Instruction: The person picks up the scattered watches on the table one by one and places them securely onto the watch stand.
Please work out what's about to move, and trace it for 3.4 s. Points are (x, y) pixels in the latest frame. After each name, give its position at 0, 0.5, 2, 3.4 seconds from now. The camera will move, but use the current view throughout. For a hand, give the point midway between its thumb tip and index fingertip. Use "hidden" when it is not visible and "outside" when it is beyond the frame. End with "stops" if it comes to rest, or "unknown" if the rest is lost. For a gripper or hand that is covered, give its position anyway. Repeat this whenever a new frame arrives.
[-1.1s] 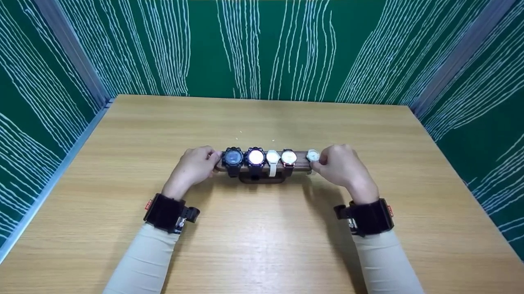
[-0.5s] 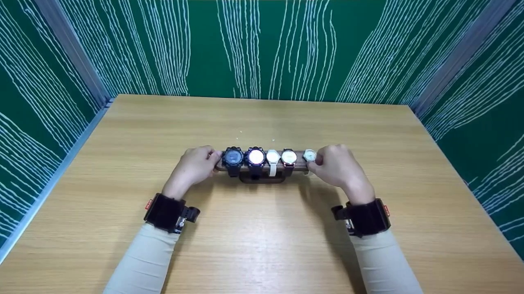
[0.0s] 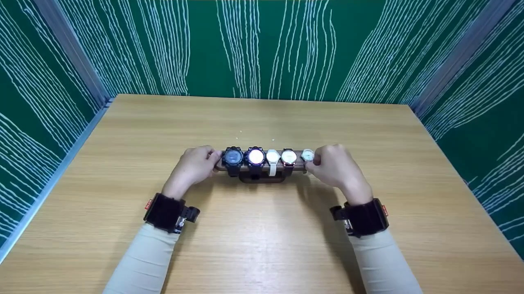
left hand: (230, 156) (230, 155) (230, 156) (221, 139)
right hand: (326, 165) (323, 167) (322, 169) (338, 159)

